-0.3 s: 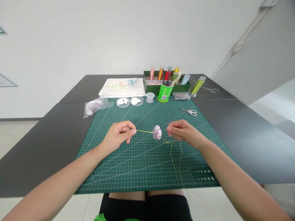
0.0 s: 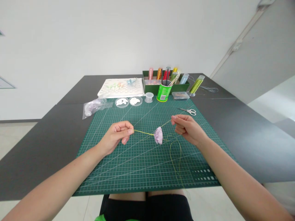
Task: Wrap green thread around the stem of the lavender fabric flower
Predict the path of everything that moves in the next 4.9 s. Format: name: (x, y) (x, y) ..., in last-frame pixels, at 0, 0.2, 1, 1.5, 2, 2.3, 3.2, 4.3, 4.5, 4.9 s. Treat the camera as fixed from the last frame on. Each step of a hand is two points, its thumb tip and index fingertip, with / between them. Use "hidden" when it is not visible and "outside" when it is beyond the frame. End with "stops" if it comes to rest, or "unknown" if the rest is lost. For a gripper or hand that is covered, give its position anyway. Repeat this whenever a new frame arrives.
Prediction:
lavender fabric flower with green stem: (158, 136) (152, 124) (124, 96) (122, 92) (153, 120) (162, 129) (168, 130) (170, 134) (172, 137) (160, 124)
green thread strand: (172, 140) (165, 139) (186, 137) (178, 149) (165, 167) (162, 173) (141, 142) (143, 146) stops
left hand: (135, 130)/(133, 133) (128, 124)/(126, 127) (107, 108)/(103, 109) (105, 107)/(102, 107) (129, 125)/(127, 127) (135, 131)/(135, 134) (138, 136)/(140, 140) (141, 145)/(140, 149) (142, 148)/(140, 152) (138, 139)/(136, 145)
right hand: (171, 117)/(174, 126) (165, 119)/(169, 128) (259, 143)/(272, 168) unknown

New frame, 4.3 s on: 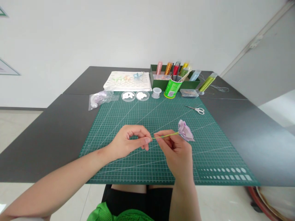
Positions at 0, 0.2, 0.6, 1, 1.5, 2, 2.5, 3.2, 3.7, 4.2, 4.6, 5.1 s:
lavender fabric flower with green stem: (185, 131) (186, 134) (174, 120) (171, 124) (184, 141) (172, 115) (166, 115) (169, 126) (153, 96) (152, 92) (159, 99) (154, 101)
green thread strand: (154, 141) (154, 141) (153, 143) (159, 151) (152, 130) (174, 148) (170, 141) (188, 135) (196, 125) (198, 128) (198, 136) (192, 132)
small white-handled scissors: (197, 110) (197, 110) (197, 110) (197, 110) (197, 110) (197, 110) (197, 110) hidden hidden (204, 111) stops
left hand: (153, 139)/(151, 144) (154, 142)/(152, 147) (148, 134)/(146, 139) (147, 135)/(147, 140) (155, 144)/(153, 149) (144, 130)/(145, 135) (143, 127)/(141, 130) (145, 130)/(142, 133) (128, 110)/(124, 115) (129, 109)/(123, 115) (136, 114)/(131, 119) (137, 116)/(136, 121)
right hand: (157, 136)/(154, 139) (155, 135)/(153, 138) (157, 146)/(155, 150) (171, 160)/(164, 160) (149, 119)/(150, 120) (144, 138)/(145, 140) (154, 118)/(150, 115) (177, 97)/(174, 101) (180, 104)/(185, 111) (200, 92)/(210, 105) (174, 99)/(174, 105) (145, 123)/(143, 127)

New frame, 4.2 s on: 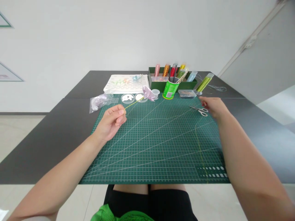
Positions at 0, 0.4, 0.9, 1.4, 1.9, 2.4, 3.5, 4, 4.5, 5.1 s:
lavender fabric flower with green stem: (148, 94) (156, 101) (151, 102) (159, 114) (170, 139) (178, 137) (152, 114) (167, 132) (175, 147) (177, 137)
green thread strand: (196, 128) (195, 135) (189, 131) (175, 120) (193, 142) (196, 151) (186, 148) (182, 143) (182, 148) (182, 150)
left hand: (128, 111)/(122, 116) (134, 115)/(130, 120) (136, 117)/(135, 122) (140, 123)/(138, 126) (146, 135)/(149, 139) (149, 138)/(147, 141) (137, 121)/(135, 123) (147, 135)/(146, 138) (149, 141)/(149, 145) (155, 146)/(150, 150)
right hand: (197, 92)/(206, 105) (171, 100)/(172, 106) (144, 124)/(141, 127) (148, 129)/(142, 131) (158, 112)/(152, 114) (152, 119)/(148, 118) (155, 147)/(148, 149) (161, 123)/(154, 123) (159, 113)/(149, 113) (155, 117)/(145, 117)

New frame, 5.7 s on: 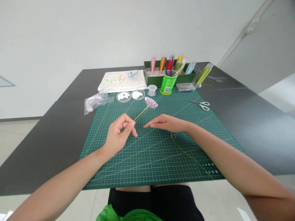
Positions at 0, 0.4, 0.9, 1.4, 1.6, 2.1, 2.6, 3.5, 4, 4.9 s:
lavender fabric flower with green stem: (151, 103) (146, 101) (152, 104) (153, 104) (155, 109) (155, 107) (152, 103) (155, 113) (175, 139) (147, 106)
green thread strand: (180, 147) (180, 149) (178, 147) (183, 150) (169, 125) (170, 123) (144, 125) (177, 145) (185, 149) (178, 144)
left hand: (135, 122)/(133, 127) (133, 119)/(131, 124) (136, 121)/(133, 125) (139, 121)/(136, 126) (142, 125)/(139, 130) (142, 126)/(140, 131) (143, 126)/(143, 129) (140, 126)/(138, 130) (149, 143)/(146, 148) (131, 122)/(131, 126)
right hand: (149, 127)/(143, 129) (145, 141)/(136, 143) (147, 116)/(145, 121) (144, 123)/(138, 119) (140, 126)/(131, 123) (141, 122)/(141, 127) (141, 123)/(142, 126) (148, 128)/(147, 132) (150, 117)/(143, 118) (155, 143)/(150, 146)

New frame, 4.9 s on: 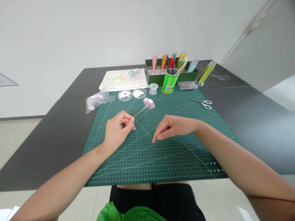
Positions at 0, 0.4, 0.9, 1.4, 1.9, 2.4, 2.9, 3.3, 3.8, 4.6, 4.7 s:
lavender fabric flower with green stem: (149, 104) (160, 122) (173, 142) (167, 116) (163, 114) (159, 108) (157, 106) (159, 108) (155, 103) (141, 119) (143, 121)
green thread strand: (180, 142) (183, 142) (184, 145) (182, 139) (186, 145) (178, 137) (201, 164) (207, 171) (209, 173) (169, 130) (169, 131)
left hand: (132, 120)/(132, 124) (142, 130)/(141, 133) (150, 146)/(149, 150) (142, 132)/(142, 135) (145, 125)/(140, 128) (141, 122)/(138, 125) (142, 123)/(138, 126) (142, 128)/(140, 130) (143, 128)/(141, 130) (141, 123)/(141, 108) (140, 121)/(140, 108)
right hand: (156, 141)/(152, 144) (166, 134)/(159, 137) (155, 118)/(144, 118) (152, 127)/(145, 129) (148, 138)/(141, 140) (159, 103)/(160, 108) (143, 125)/(137, 127) (141, 121)/(139, 125) (140, 122)/(144, 127) (137, 139)/(145, 142) (136, 142)/(145, 143)

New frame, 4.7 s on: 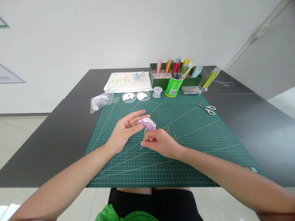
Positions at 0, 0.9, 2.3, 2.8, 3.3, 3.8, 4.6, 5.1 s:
lavender fabric flower with green stem: (147, 124) (140, 130) (158, 109) (162, 119) (183, 144) (179, 124) (174, 122) (159, 113)
green thread strand: (173, 135) (168, 137) (204, 171) (186, 156) (192, 157) (184, 148) (180, 145) (174, 143)
left hand: (146, 125)/(146, 112) (141, 116)/(147, 115) (146, 125)/(144, 129) (148, 132)/(146, 135) (156, 148)/(153, 151) (154, 135)/(149, 139) (151, 133)/(147, 137) (145, 125)/(144, 128)
right hand: (140, 144)/(149, 146) (133, 160)/(145, 157) (148, 127)/(149, 131) (155, 138)/(152, 141) (154, 128)/(148, 128) (154, 134)/(148, 135) (167, 106)/(169, 104) (172, 116)/(155, 122)

